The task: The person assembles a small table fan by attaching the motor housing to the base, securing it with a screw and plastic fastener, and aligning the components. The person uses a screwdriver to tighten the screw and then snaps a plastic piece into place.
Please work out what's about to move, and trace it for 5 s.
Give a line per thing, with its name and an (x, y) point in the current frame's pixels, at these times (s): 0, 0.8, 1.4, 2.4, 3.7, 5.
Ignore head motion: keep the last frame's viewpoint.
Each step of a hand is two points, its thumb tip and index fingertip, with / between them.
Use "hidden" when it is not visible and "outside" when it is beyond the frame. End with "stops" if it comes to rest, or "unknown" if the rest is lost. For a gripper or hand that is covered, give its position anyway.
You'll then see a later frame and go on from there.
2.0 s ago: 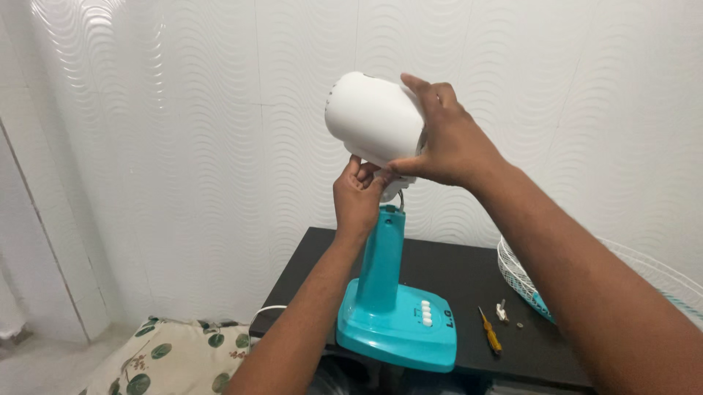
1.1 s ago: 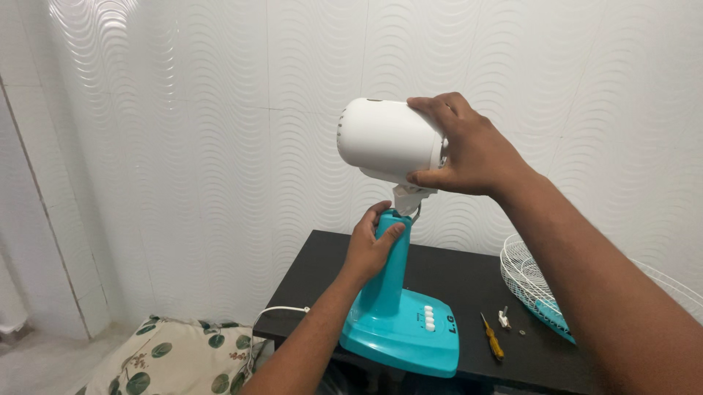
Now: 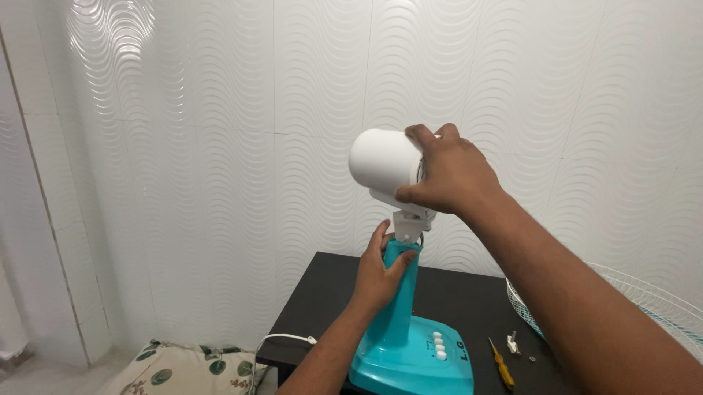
white fan motor housing: (389, 167) (386, 187) (389, 193) (414, 187) (386, 181) (413, 189)
left hand: (415, 253)/(392, 224) (398, 236)/(403, 235) (397, 236)/(398, 221) (387, 222)/(404, 224) (417, 225)/(384, 213) (417, 237)/(404, 220)
right hand: (406, 203)/(415, 134) (405, 222)/(413, 152) (419, 225)/(411, 158) (439, 173)/(446, 160) (401, 180)/(423, 151) (392, 291)/(404, 251)

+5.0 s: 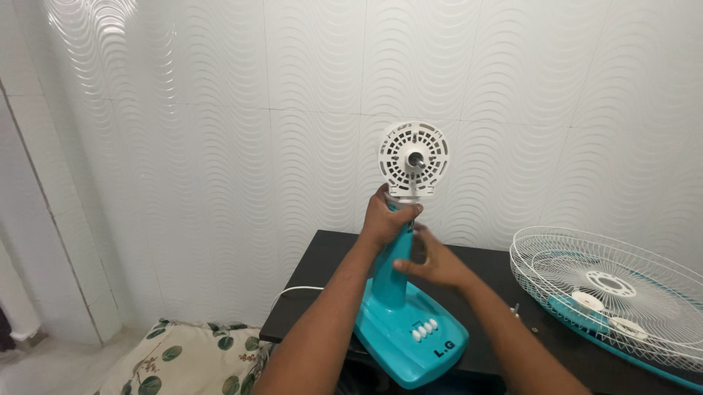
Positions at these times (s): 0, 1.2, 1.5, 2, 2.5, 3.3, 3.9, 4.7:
white fan motor housing: (414, 159) (403, 156) (407, 152) (412, 152) (403, 153) (411, 157) (401, 155) (402, 151)
teal fan base: (398, 307) (382, 317) (376, 298) (378, 292) (377, 287) (376, 288) (376, 287) (384, 290)
left hand: (419, 208)/(405, 192) (412, 191)/(396, 188) (410, 193)/(404, 193) (405, 197)/(407, 194) (396, 197)/(400, 195) (392, 195)/(396, 192) (388, 196)/(399, 190) (396, 187)/(402, 186)
right hand: (393, 263)/(406, 223) (365, 270)/(396, 240) (369, 291)/(394, 251) (371, 292)/(406, 258) (347, 341)/(383, 268) (345, 333)/(381, 268) (348, 331)/(384, 268) (548, 317)/(549, 308)

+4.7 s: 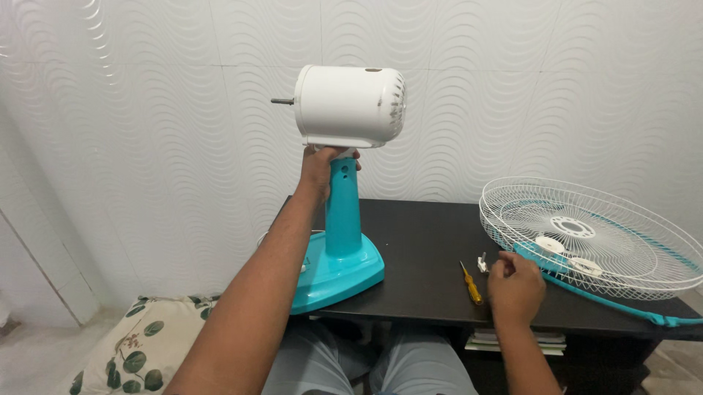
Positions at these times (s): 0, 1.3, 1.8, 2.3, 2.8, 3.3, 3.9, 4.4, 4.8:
metal screw: hidden hidden hidden hidden hidden hidden hidden (478, 235) (364, 179)
right hand: (502, 263)/(504, 255) (486, 273)/(491, 270) (485, 275)/(489, 272) (486, 270)/(491, 270) (483, 275)/(488, 273) (482, 278)/(490, 276) (486, 270)/(490, 269) (476, 245)/(480, 242) (372, 185)/(372, 183)

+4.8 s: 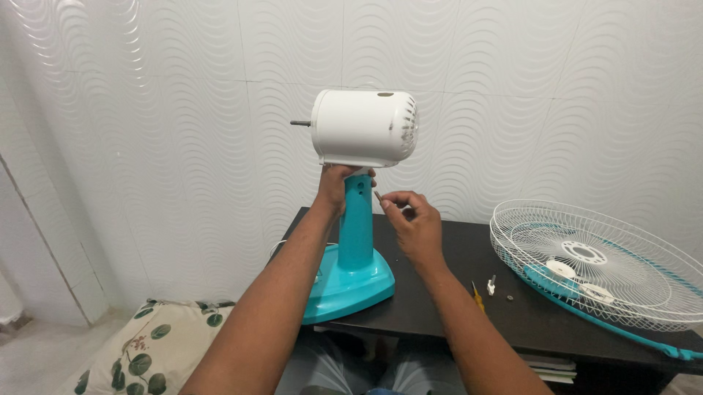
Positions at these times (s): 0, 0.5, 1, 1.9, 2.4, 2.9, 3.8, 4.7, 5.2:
metal screw: (378, 196) (367, 190) (364, 188) (363, 185) hidden hidden hidden (366, 192) (366, 192)
right hand: (385, 203)/(385, 201) (375, 192)/(374, 190) (370, 194)/(367, 189) (365, 183)/(372, 178) (365, 185)/(371, 184) (364, 191)/(380, 170) (367, 186)/(363, 184) (539, 304)/(540, 298) (509, 306)/(515, 306)

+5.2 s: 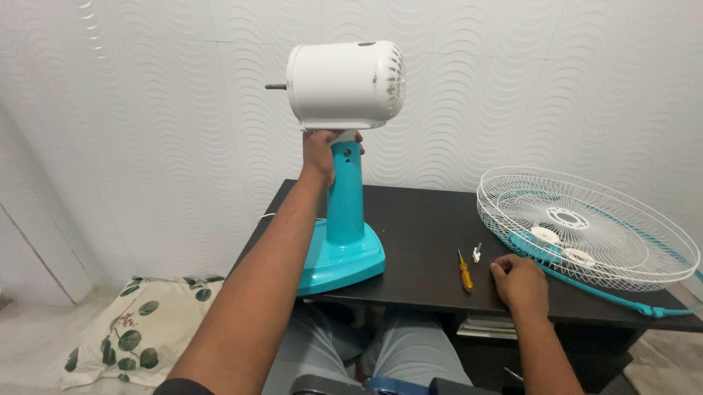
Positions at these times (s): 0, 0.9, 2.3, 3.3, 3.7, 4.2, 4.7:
white fan motor housing: (344, 84) (359, 93) (358, 89) (390, 93) (360, 97) (334, 96) (340, 96)
teal fan base: (343, 241) (344, 241) (344, 228) (319, 223) (341, 245) (341, 241) (343, 240)
left hand: (340, 129)/(353, 127) (338, 139)/(360, 133) (356, 133)/(359, 128) (379, 133)/(346, 132) (350, 127)/(345, 138) (352, 130)/(359, 133) (357, 135)/(361, 137)
right hand: (494, 267)/(499, 267) (332, 225)/(350, 192) (331, 209)/(369, 212) (329, 212)/(363, 210) (362, 224)/(376, 217) (369, 167)/(371, 162) (359, 164)/(361, 157)

